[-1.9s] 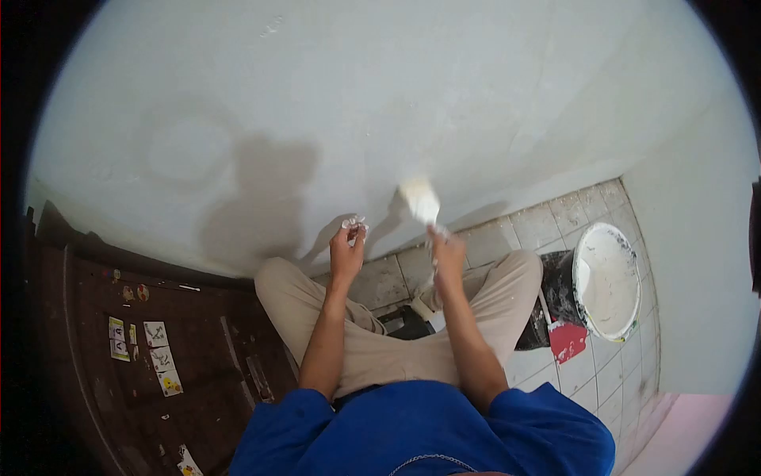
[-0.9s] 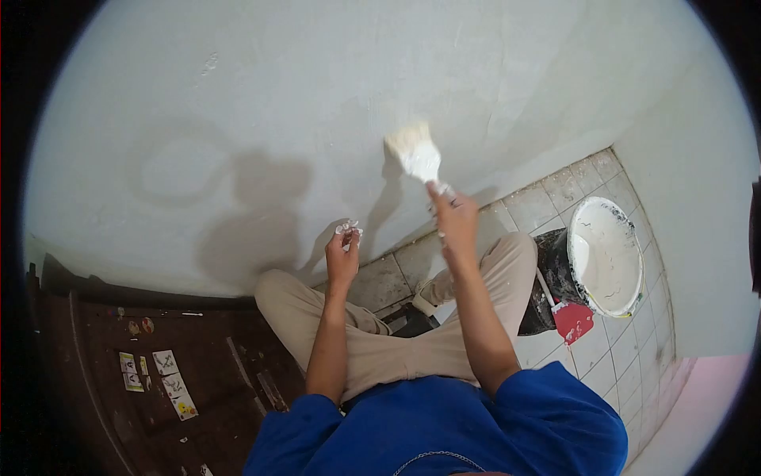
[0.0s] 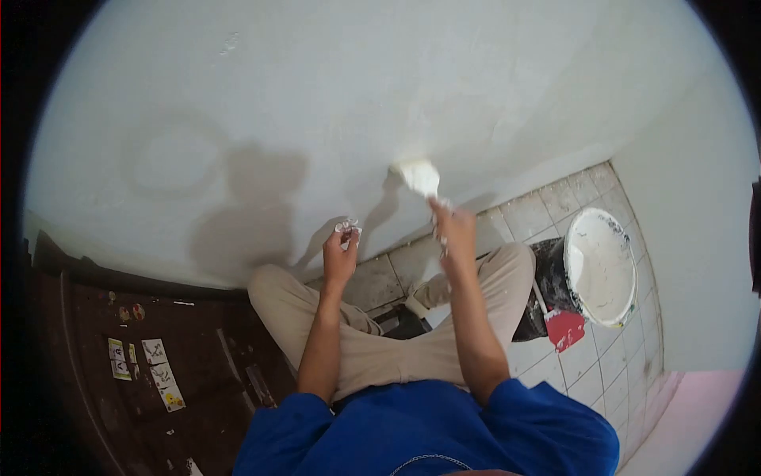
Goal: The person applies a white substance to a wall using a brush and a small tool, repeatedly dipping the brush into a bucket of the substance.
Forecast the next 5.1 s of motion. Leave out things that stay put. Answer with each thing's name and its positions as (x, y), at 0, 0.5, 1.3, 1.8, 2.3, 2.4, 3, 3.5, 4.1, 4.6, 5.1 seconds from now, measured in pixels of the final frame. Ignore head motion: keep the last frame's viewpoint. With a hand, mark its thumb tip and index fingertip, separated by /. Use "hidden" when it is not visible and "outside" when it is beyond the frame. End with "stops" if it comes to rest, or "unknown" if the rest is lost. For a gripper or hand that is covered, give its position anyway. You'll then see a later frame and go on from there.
wide white paintbrush: (422, 181) (417, 197) (418, 210) (404, 198) (617, 218) (622, 234) (576, 282) (602, 306) (585, 203) (473, 156) (504, 151)
left hand: (355, 233)/(354, 228) (360, 229)/(359, 224) (360, 230)/(358, 225) (360, 229)/(358, 222) (440, 239)/(440, 231) (480, 239)/(481, 230) (565, 286)/(570, 271) (563, 283)/(566, 270) (515, 245)/(514, 227) (405, 226)/(403, 209) (425, 218)/(424, 206)
right hand: (433, 204)/(428, 218) (423, 215)/(418, 226) (425, 228)/(421, 241) (411, 219)/(406, 229) (621, 243)/(610, 254) (626, 257)/(622, 267) (588, 286)/(589, 284) (613, 321)/(619, 318) (590, 229)/(582, 229) (480, 174)/(470, 184) (508, 172)/(498, 181)

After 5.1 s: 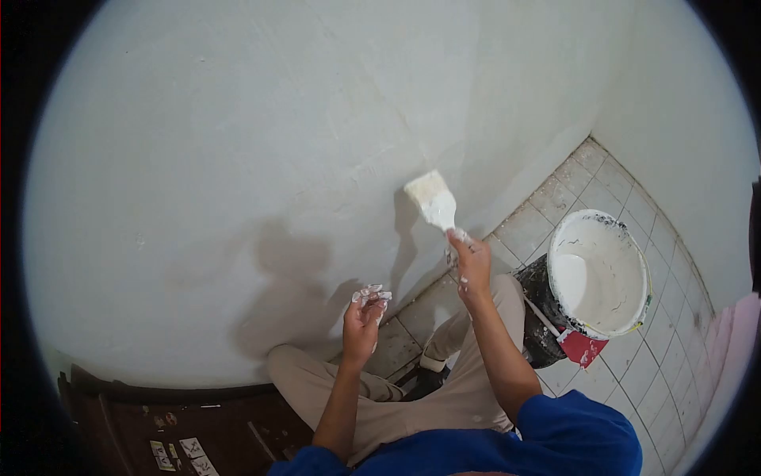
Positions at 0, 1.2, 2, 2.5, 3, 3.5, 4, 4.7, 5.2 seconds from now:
wide white paintbrush: (439, 207) (453, 178) (469, 228) (471, 178) (479, 125) (474, 127) (439, 205) (408, 195) (441, 212)
left hand: (381, 302)/(379, 289) (418, 280)/(417, 266) (411, 285)/(412, 273) (416, 290)/(416, 278) (412, 293)/(412, 280) (389, 297)/(389, 284) (380, 300)/(380, 287) (367, 302)/(366, 288) (377, 301)/(377, 288)
right hand: (449, 228)/(444, 240) (469, 197)/(466, 211) (477, 232)/(482, 245) (482, 197)/(487, 214) (497, 152)/(501, 175) (493, 156)/(493, 184) (452, 220)/(459, 237) (428, 216)/(429, 241) (453, 229)/(452, 238)

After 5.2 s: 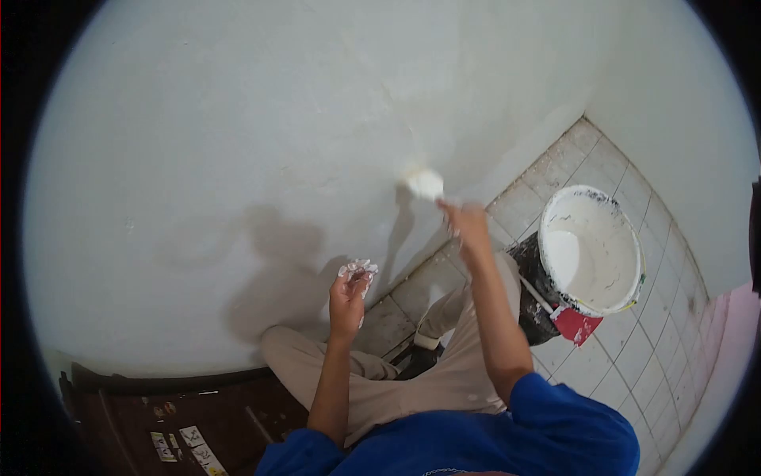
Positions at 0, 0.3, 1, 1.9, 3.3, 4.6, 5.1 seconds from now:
wide white paintbrush: (428, 186) (420, 161) (440, 192) (387, 203) (528, 216) (608, 287) (618, 291)
left hand: (366, 276)/(366, 264) (380, 274)/(380, 261) (377, 272)/(377, 259) (346, 291)/(346, 281) (394, 282)/(394, 270) (547, 313)/(561, 287) (544, 316)/(554, 289)
right hand: (441, 202)/(440, 212) (438, 183)/(440, 204) (450, 209)/(455, 219) (405, 220)/(408, 241) (541, 245)/(535, 253) (616, 313)/(622, 306) (622, 314)/(623, 317)

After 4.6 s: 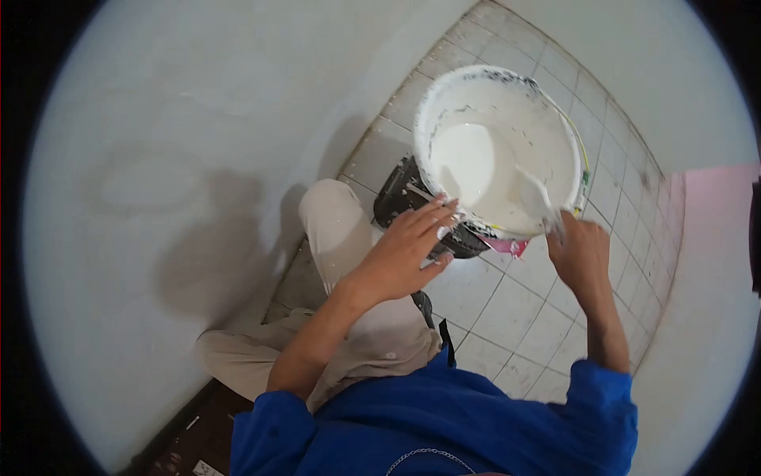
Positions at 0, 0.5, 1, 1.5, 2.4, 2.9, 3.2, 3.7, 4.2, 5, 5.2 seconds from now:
wide white paintbrush: (536, 200) (552, 205) (572, 190) (418, 94) (148, 328) (158, 322) (136, 337) (136, 331) (216, 308) (195, 312) (153, 328)
left hand: (448, 257)/(460, 217) (444, 260)/(452, 221) (428, 267)/(431, 224) (211, 338)/(197, 325) (195, 340)/(191, 334) (195, 336)/(192, 330) (196, 337)/(191, 330) (199, 337)/(197, 331) (197, 336)/(191, 329) stops
right hand: (555, 235)/(562, 223) (563, 237)/(565, 238) (582, 220)/(574, 227) (447, 187)/(437, 165) (168, 345)/(173, 346) (178, 339)/(185, 339) (156, 356)/(163, 356) (155, 350)/(162, 349) (230, 317)/(245, 327) (209, 323)/(225, 327) (173, 348)/(185, 346)

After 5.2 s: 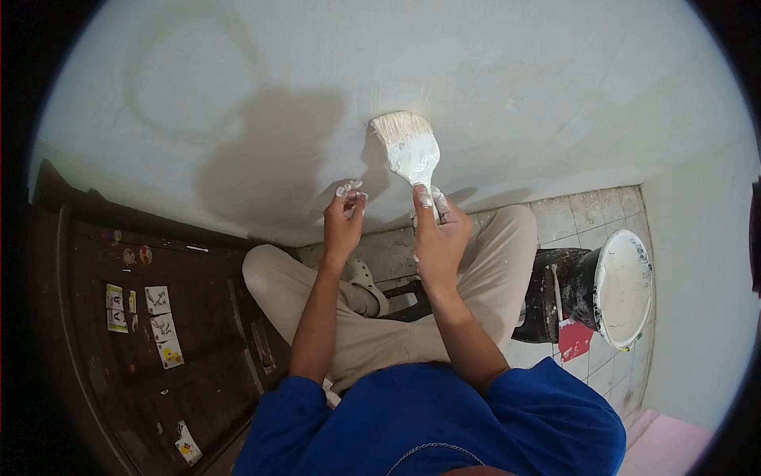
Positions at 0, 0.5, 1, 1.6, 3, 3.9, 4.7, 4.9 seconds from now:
wide white paintbrush: (413, 156) (402, 174) (398, 202) (398, 209) (386, 181) (383, 200) (402, 207) (439, 139)
left hand: (363, 196)/(359, 190) (362, 195)/(358, 188) (355, 195)/(352, 190) (354, 195)/(349, 188) (335, 197)/(332, 187) (322, 192)/(321, 184) (328, 193)/(327, 186) (327, 194)/(327, 188)
right hand: (421, 192)/(410, 202) (412, 201)/(404, 213) (403, 219)/(400, 233) (404, 225)/(404, 235) (398, 208)/(393, 216) (392, 222)/(394, 228) (409, 228)/(407, 235) (442, 179)/(430, 184)

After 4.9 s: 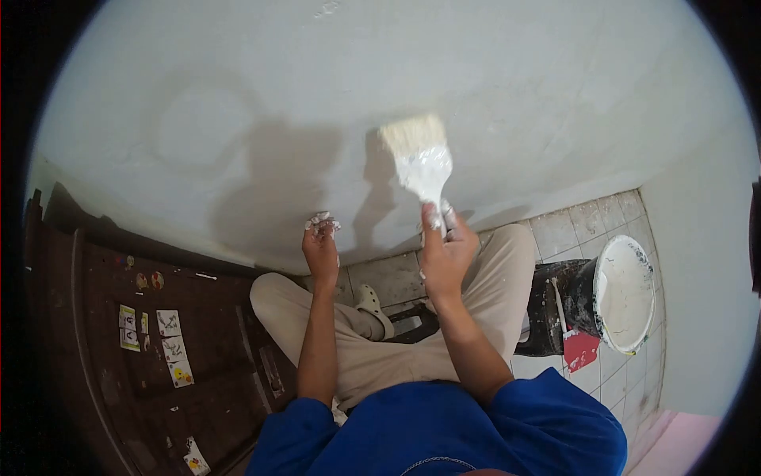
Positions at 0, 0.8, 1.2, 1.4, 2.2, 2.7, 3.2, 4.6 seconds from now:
wide white paintbrush: (423, 168) (388, 162) (427, 169) (421, 171) (412, 231) (407, 206) (402, 252) (397, 233)
left hand: (327, 224)/(327, 218) (328, 223)/(328, 215) (324, 227)/(324, 220) (327, 223)/(328, 217) (330, 222)/(329, 215) (333, 221)/(331, 214) (349, 224)/(349, 218) (351, 226)/(350, 220)
right hand: (428, 204)/(419, 210) (393, 195)/(392, 196) (429, 206)/(420, 222) (424, 200)/(419, 211) (417, 247)/(415, 256) (410, 231)/(410, 232) (404, 261)/(403, 275) (402, 245)/(400, 258)

